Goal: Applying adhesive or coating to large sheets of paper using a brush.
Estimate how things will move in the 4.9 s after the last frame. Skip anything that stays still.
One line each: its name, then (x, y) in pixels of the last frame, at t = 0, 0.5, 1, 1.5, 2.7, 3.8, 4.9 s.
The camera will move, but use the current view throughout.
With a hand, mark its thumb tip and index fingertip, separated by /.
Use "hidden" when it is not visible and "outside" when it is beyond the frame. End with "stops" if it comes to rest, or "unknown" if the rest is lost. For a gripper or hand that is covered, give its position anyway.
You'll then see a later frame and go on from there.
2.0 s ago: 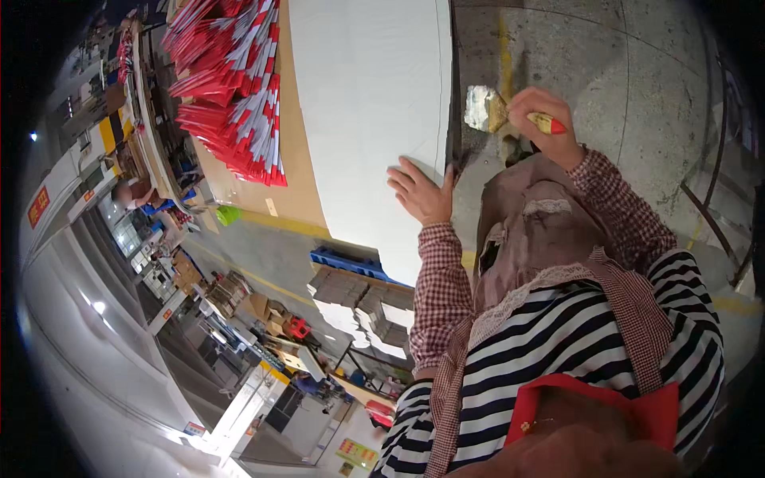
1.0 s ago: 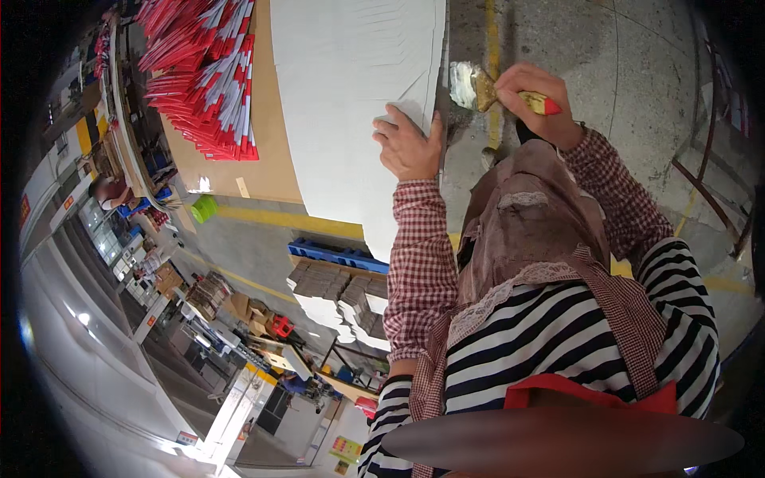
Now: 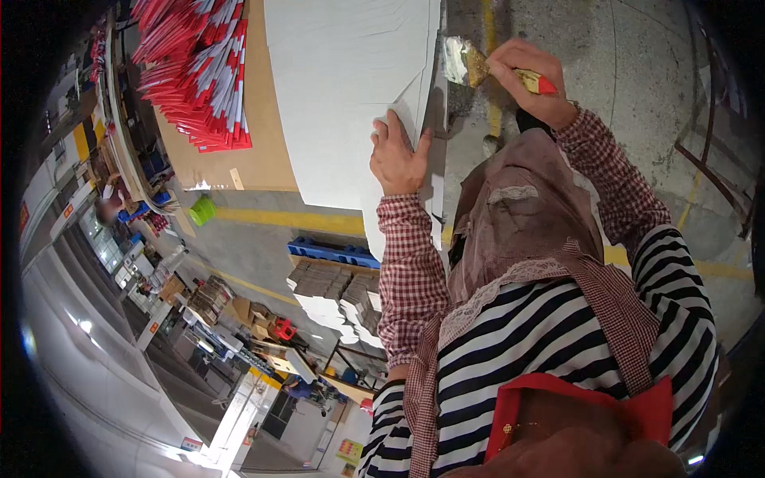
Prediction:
glue brush with yellow, red-tipped handle: (490, 69) (506, 93) (553, 81) (530, 111) (493, 120) (487, 143) (490, 167)
left hand: (428, 132)/(389, 112) (445, 126)/(389, 106) (450, 138)/(397, 124) (438, 143)/(391, 125) (432, 145)/(393, 125) (428, 170)/(393, 149) (429, 191)/(396, 172)
right hand: (496, 69)/(496, 70) (521, 90)/(521, 89) (584, 82)/(570, 74) (553, 114)/(545, 113) (499, 119)/(499, 117) (491, 145)/(487, 143) (496, 173)/(496, 168)

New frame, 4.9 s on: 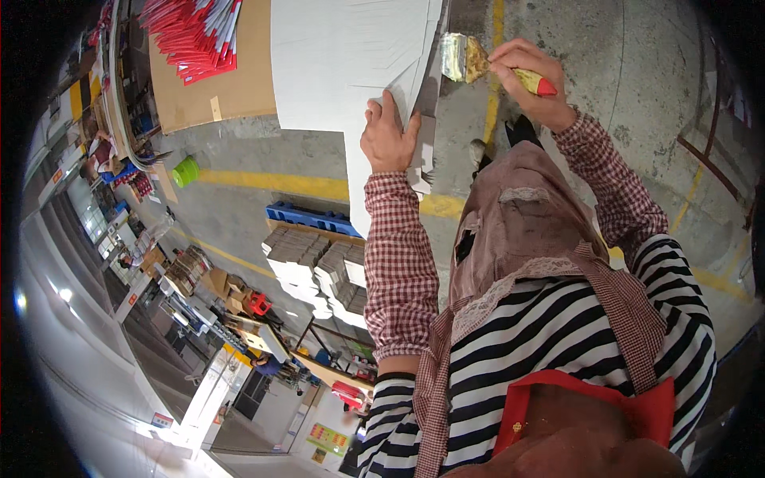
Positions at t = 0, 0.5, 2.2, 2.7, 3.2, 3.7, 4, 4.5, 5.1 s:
glue brush with yellow, red-tipped handle: (491, 66) (479, 78) (473, 133) (517, 152) (621, 64) hidden hidden hidden hidden
left hand: (418, 115)/(383, 92) (423, 109)/(386, 86) (421, 134)/(392, 103) (427, 129)/(389, 97) (437, 134)/(386, 114) outside unknown
right hand: (498, 71)/(498, 68) (488, 83)/(485, 80) (479, 133)/(477, 130) (532, 159)/(532, 157) (647, 84)/(643, 77) unknown

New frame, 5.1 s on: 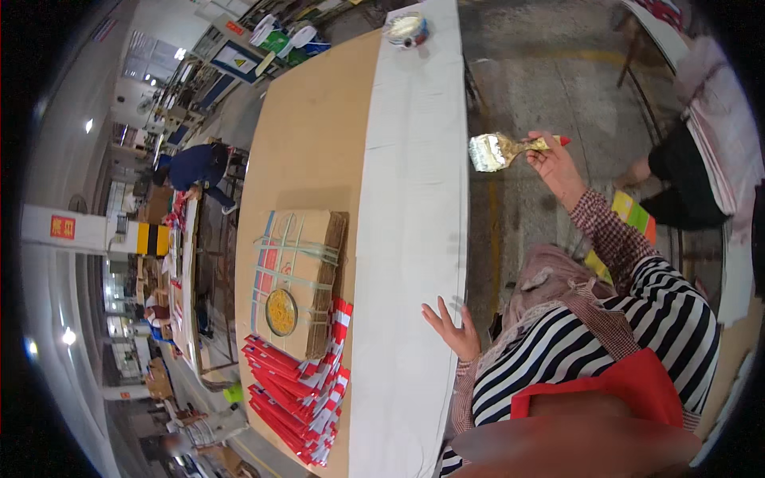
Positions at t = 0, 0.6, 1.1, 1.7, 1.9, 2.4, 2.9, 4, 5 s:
glue brush with yellow, red-tipped handle: (514, 148) (403, 8) (406, 30) (400, 20) (399, 17) (402, 24) (401, 24) (347, 141) outside
left hand: (464, 307)/(440, 297) (477, 221)/(453, 218) (473, 200)/(448, 201) (470, 191)/(445, 195) (471, 189)/(446, 192) (471, 184)/(446, 188) (474, 185)/(449, 192) (516, 322)/(492, 334) outside
right hand: (546, 135)/(532, 135) outside (398, 25)/(401, 22) (390, 17)/(396, 16) (389, 14)/(395, 12) (396, 22)/(397, 21) (394, 20)/(395, 18) (363, 98)/(354, 112) outside

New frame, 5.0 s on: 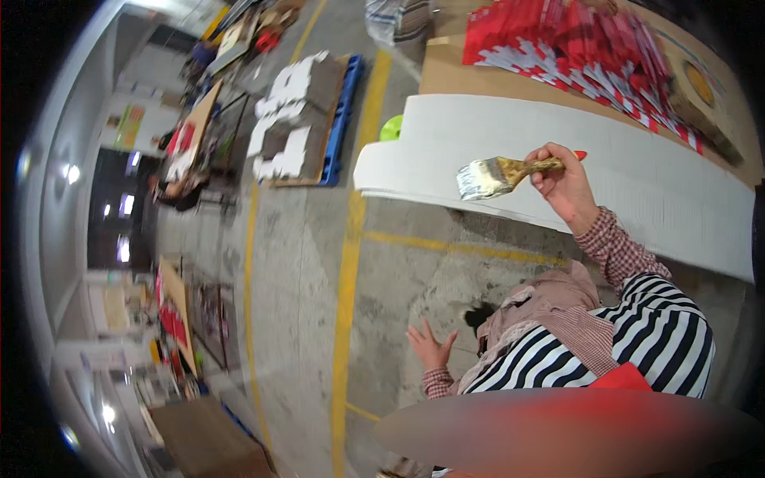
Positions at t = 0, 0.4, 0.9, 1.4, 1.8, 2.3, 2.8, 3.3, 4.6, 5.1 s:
glue brush with yellow, red-tipped handle: (516, 171) (531, 203) (481, 225) (406, 268) (405, 238) (398, 227) (392, 226) (387, 227) (384, 222) (387, 231)
left hand: (455, 330)/(424, 316) (400, 229)/(387, 197) (399, 208)/(408, 180) (399, 203)/(420, 183) (392, 191)/(416, 178) (389, 191)/(414, 178) (389, 193)/(414, 181) (391, 193)/(415, 181) stops
right hand: (554, 145)/(544, 158) (570, 211)/(557, 214) (506, 255)/(497, 250) (406, 296)/(409, 287) (411, 250)/(410, 245) (405, 234)/(403, 230) (398, 232)/(396, 231) (390, 232)/(389, 233) (384, 226)/(384, 229) (390, 236)/(390, 237)

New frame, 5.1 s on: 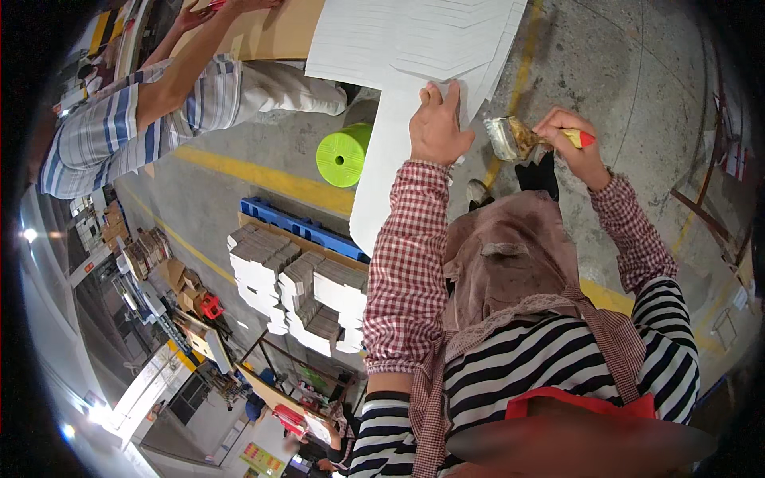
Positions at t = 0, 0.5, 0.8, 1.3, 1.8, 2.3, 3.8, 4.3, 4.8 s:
glue brush with yellow, red-tipped handle: (533, 137) (531, 130) (534, 138) (589, 133) hidden hidden hidden hidden hidden
left hand: (465, 131)/(451, 82) (462, 128)/(449, 82) (463, 130)/(448, 83) (464, 138)/(449, 85) (448, 145)/(397, 117) unknown
right hand: (545, 131)/(544, 136) (542, 123)/(540, 129) (547, 129)/(541, 133) (610, 127)/(600, 132) unknown

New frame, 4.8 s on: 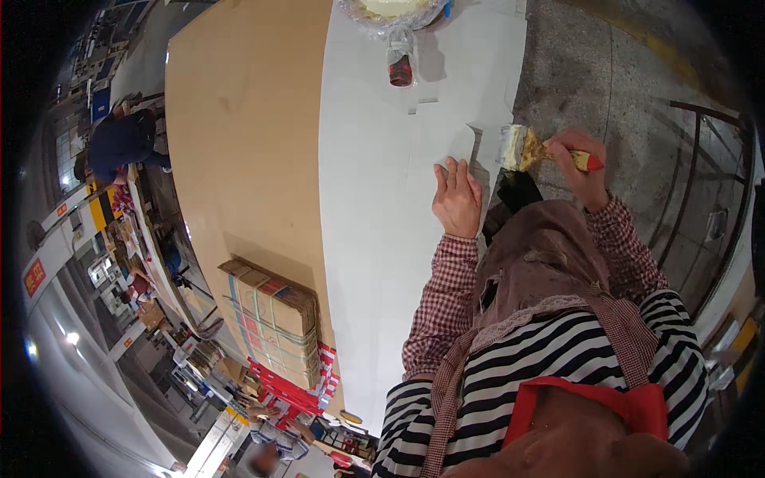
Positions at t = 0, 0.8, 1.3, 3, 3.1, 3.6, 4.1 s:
glue brush with yellow, red-tipped handle: (545, 152) (536, 172) (540, 201) (517, 247) (510, 250) (516, 271) (499, 281)
left hand: (469, 175)/(462, 162) (468, 172)/(462, 159) (480, 187)/(459, 166) (458, 228)/(445, 208) (459, 226)/(450, 206) (463, 261)/(437, 242) (453, 262)/(439, 243)
right hand: (555, 147)/(553, 151) (544, 178)/(544, 179) (550, 208)/(550, 208) (517, 253)/(518, 252) (517, 258)/(516, 258) (518, 279)/(520, 278) (505, 285)/(508, 285)

